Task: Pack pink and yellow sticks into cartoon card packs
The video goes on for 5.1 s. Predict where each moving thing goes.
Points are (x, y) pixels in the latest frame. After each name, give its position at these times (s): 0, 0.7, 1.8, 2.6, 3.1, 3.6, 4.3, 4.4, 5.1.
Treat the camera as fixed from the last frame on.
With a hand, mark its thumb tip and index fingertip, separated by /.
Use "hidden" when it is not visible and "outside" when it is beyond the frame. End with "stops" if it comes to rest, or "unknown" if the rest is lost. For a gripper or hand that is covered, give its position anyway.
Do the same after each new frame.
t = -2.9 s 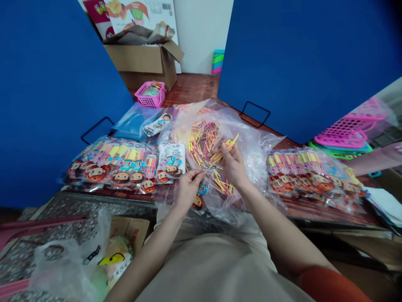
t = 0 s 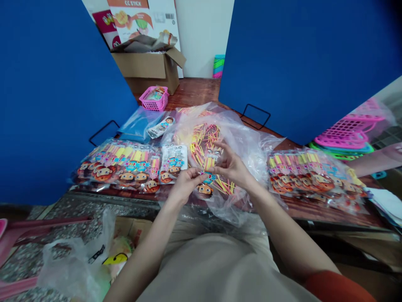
cartoon card pack: (207, 176) (203, 179) (199, 185) (204, 189) (206, 189) (205, 190) (203, 188) (203, 185) (175, 181)
bunch of pink and yellow sticks: (209, 164) (206, 167) (202, 174) (209, 179) (211, 179) (209, 180) (206, 177) (206, 174) (178, 169)
single thin stick: hidden hidden (215, 152) (226, 149) (223, 155) (212, 169) hidden hidden hidden
left hand: (211, 176)/(208, 174) (209, 177)/(204, 175) (202, 172)/(198, 173) (208, 172)/(207, 177) (210, 173)/(209, 176) (210, 173)/(208, 176) (208, 178)/(204, 176) (212, 183)/(207, 179) (182, 180)/(178, 179)
right hand: (209, 168)/(212, 150) (204, 174)/(208, 155) (213, 156)/(212, 149) (221, 152)/(229, 145) (221, 155)/(229, 149) (214, 165)/(212, 171) (206, 171)/(208, 173) (207, 169)/(212, 172) (203, 178)/(203, 165)

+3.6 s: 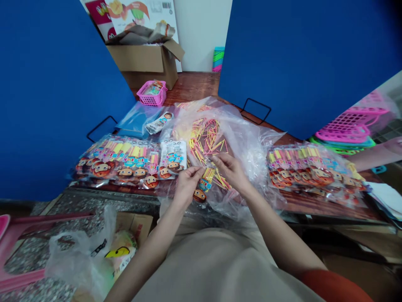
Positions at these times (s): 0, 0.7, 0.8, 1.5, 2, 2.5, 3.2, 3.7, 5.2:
cartoon card pack: (203, 185) (202, 183) (202, 180) (173, 176) (100, 161) hidden hidden hidden hidden
cartoon card pack: hidden hidden hidden hidden hidden hidden (164, 156) (177, 179) (170, 183)
bunch of pink and yellow sticks: (208, 174) (205, 172) (205, 169) (176, 164) hidden hidden hidden hidden hidden
left hand: (208, 168)/(207, 171) (207, 173)/(202, 171) (211, 178)/(205, 174) (180, 175)/(176, 174) (117, 160)/(108, 149) (166, 157)/(161, 159) (167, 155)/(167, 144) (178, 167)/(177, 162) (173, 165)/(174, 169)
right hand: (212, 160)/(211, 166) (205, 165)/(207, 168) (206, 164)/(210, 167) (201, 173)/(202, 160) (202, 177)/(201, 174) (206, 160)/(205, 158) (200, 157)/(198, 157) (184, 164)/(186, 169) (202, 142)/(206, 142)

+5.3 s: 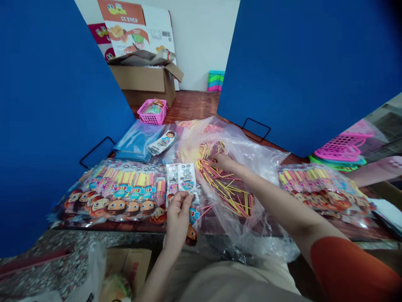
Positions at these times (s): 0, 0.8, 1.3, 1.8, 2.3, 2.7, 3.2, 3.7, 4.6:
cartoon card pack: (192, 220) (192, 219) (199, 207) (206, 208) (215, 207) (221, 204) (225, 203) (223, 205) (227, 206)
bunch of pink and yellow sticks: hidden (218, 165) (229, 162) (225, 166) (239, 160) (232, 167) (230, 186) (225, 190) (228, 192)
left hand: (192, 195)/(191, 199) (193, 195)/(194, 201) (200, 187)/(200, 191) (208, 188)/(208, 190) (217, 187)/(217, 188) (222, 185)/(221, 184) (226, 183)/(225, 184) (223, 186)/(223, 187) (226, 185)/(225, 186)
right hand: (210, 164)/(214, 165) (211, 167)/(218, 169) (225, 162)/(223, 167) (220, 169)/(220, 173) (240, 154)/(221, 162) (230, 167)/(217, 171) (233, 167)/(223, 173) (247, 159)/(235, 155) (232, 183)/(230, 182)

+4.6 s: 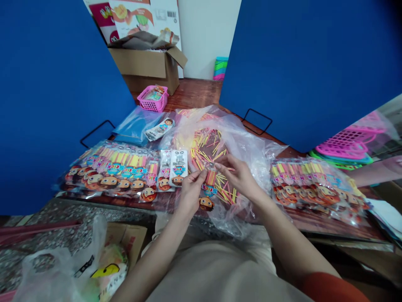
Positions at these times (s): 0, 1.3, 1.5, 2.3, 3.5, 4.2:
cartoon card pack: (209, 190) (207, 187) (206, 186) (113, 167) hidden hidden
cartoon card pack: hidden hidden hidden hidden (164, 169) (194, 188)
left hand: (210, 171)/(211, 172) (214, 183)/(209, 181) (213, 183)/(209, 182) (125, 166)/(118, 153) (166, 165)/(169, 163) (194, 177)/(196, 182)
right hand: (214, 169)/(214, 169) (207, 179)/(212, 159) (206, 176)/(213, 159) (200, 178)/(200, 173) (203, 173)/(202, 172) (201, 171)/(204, 177)

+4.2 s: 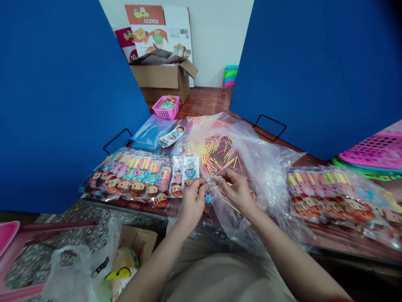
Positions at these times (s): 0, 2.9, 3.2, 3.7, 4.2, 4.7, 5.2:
cartoon card pack: (207, 195) (215, 213) (212, 212) (199, 206) (204, 205) (212, 204) (220, 208)
bunch of mostly yellow sticks: hidden hidden hidden hidden (226, 171) (234, 178) (252, 172)
left hand: (207, 184)/(208, 189) (219, 198)/(219, 204) (215, 196)/(214, 201) (198, 187)/(196, 189) (206, 187)/(206, 191) (215, 189)/(214, 191) (224, 192)/(224, 194)
right hand: (214, 178)/(217, 184) (202, 162)/(204, 157) (216, 170)/(216, 166) (225, 164)/(229, 169) (227, 172)/(232, 178) (231, 177)/(235, 181) (256, 164)/(252, 167)

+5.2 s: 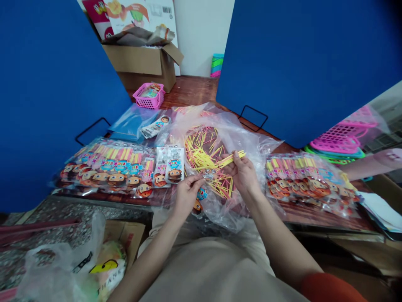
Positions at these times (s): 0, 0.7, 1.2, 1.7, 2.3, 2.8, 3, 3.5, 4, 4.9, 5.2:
cartoon card pack: (200, 195) (203, 195) (201, 196) (196, 197) (195, 198) (201, 199) (203, 199) (202, 200) (205, 196) (111, 166) (93, 171)
bunch of mostly yellow sticks: (230, 159) (216, 168) (205, 186) (198, 183) (198, 185) (205, 187) (206, 187) (205, 188) (210, 183) (117, 155) hidden
single yellow stick: hidden hidden hidden hidden (216, 152) (228, 154) (216, 165) (207, 181) hidden hidden hidden
left hand: (204, 180)/(205, 182) (207, 179)/(206, 175) (205, 177)/(206, 180) (196, 179)/(193, 180) (197, 179)/(197, 181) (205, 180)/(204, 182) (207, 181)/(205, 181) (204, 180)/(204, 183) (213, 191)/(209, 187) (125, 162)/(114, 161) (111, 159)/(99, 152)
right hand: (234, 151)/(231, 155) (212, 165)/(208, 164) (209, 178)/(204, 178) (210, 156)/(208, 156) (215, 157)/(214, 159) (222, 160)/(230, 153) (215, 165)/(223, 160) (207, 180)/(207, 181) (209, 174)/(212, 178) (192, 178)/(192, 175) (198, 169)/(198, 168)

